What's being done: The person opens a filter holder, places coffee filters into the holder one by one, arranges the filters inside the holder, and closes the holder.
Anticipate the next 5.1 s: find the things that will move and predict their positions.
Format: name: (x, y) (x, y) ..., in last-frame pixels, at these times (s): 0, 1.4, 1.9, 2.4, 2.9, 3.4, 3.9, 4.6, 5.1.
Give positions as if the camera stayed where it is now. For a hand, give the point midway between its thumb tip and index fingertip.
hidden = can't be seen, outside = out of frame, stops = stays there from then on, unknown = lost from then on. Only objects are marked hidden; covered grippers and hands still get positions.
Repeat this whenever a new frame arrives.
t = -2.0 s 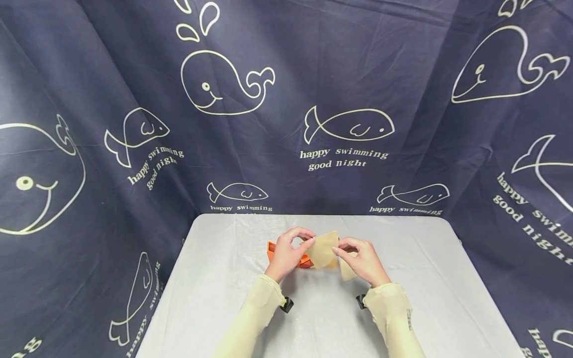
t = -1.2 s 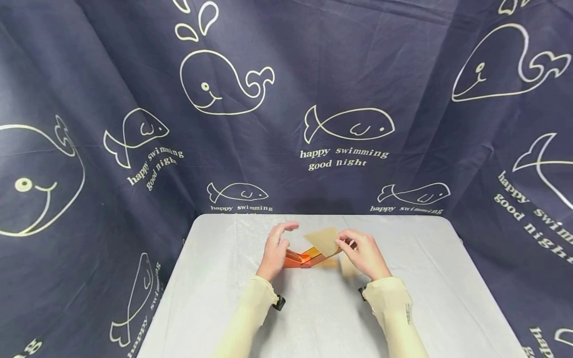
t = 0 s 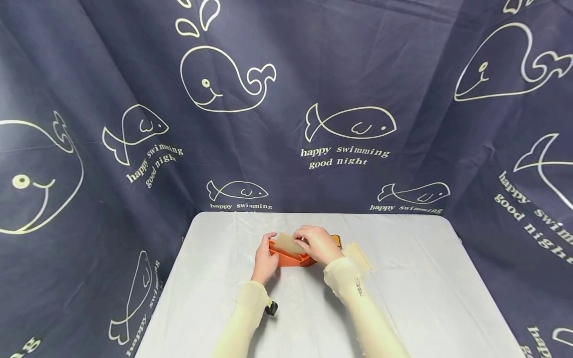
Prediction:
brown paper coffee filter: (357, 257) (357, 257) (357, 257) (357, 257) (357, 257) (352, 257) (353, 256) (355, 244) (356, 231)
left hand: (280, 246) (281, 246) (280, 247) (286, 240) (322, 255) (337, 271) (335, 271) (333, 263) (322, 243)
right hand: (298, 243) (290, 254) (291, 254) (310, 236) (361, 234) (370, 256) (371, 263) (375, 251) (373, 240)

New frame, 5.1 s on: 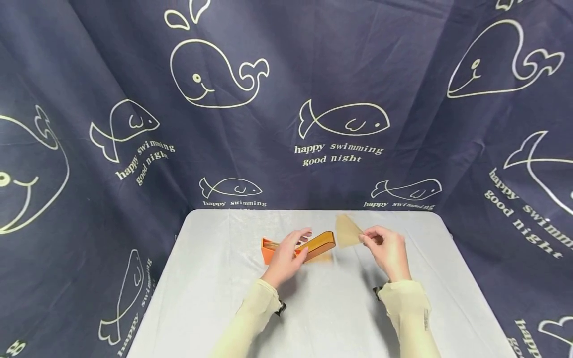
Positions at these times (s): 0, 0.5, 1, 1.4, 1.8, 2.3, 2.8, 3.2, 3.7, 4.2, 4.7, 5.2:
brown paper coffee filter: (347, 231) (322, 249) (319, 246) (317, 246) (319, 248) (318, 242) (318, 246) (316, 245) (317, 242) (317, 251) (315, 248) (316, 241)
left hand: (316, 240) (317, 242) (314, 244) (313, 238) (314, 242) (311, 238) (312, 239) (310, 239) (310, 239) (312, 237) (312, 240) (301, 235)
right hand: (367, 237) (341, 249) (336, 249) (335, 252) (335, 254) (334, 250) (334, 251) (334, 249) (330, 245) (331, 248) (331, 247) (333, 240)

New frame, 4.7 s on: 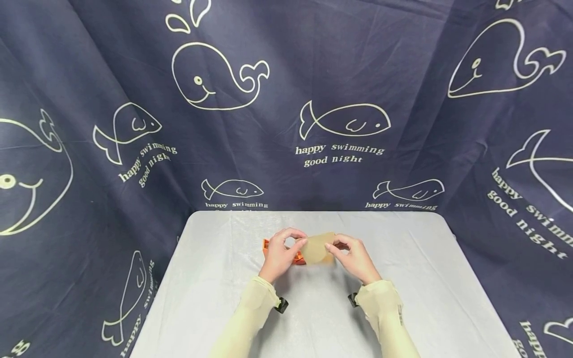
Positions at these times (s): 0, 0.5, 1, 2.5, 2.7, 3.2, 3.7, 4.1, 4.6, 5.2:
orange filter holder with hinged lid: (298, 260) (298, 260) (298, 260) (286, 258) stops
brown paper coffee filter: (316, 249) (317, 241) (314, 235) (287, 238) (285, 237) (283, 239) (283, 236) (282, 238) (283, 240) (281, 243)
left hand: (313, 240) (302, 236) (269, 237) (275, 249) stops
right hand: (332, 248) (334, 240) (332, 233) (296, 233) (293, 233) (291, 234) (291, 232) (290, 234) (294, 237) (289, 242)

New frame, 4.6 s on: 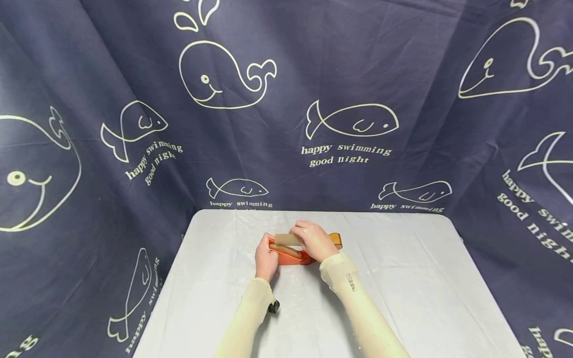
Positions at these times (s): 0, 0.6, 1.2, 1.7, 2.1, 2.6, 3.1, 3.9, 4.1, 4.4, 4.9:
left hand: (280, 249) (279, 250) (280, 249) (280, 248) (280, 248) (280, 248) (281, 249) (283, 253) (288, 254) stops
right hand: (299, 237) (293, 242) (292, 245) (292, 248) (291, 249) (291, 248) (322, 226) (340, 237) (340, 238) (338, 238) (318, 236)

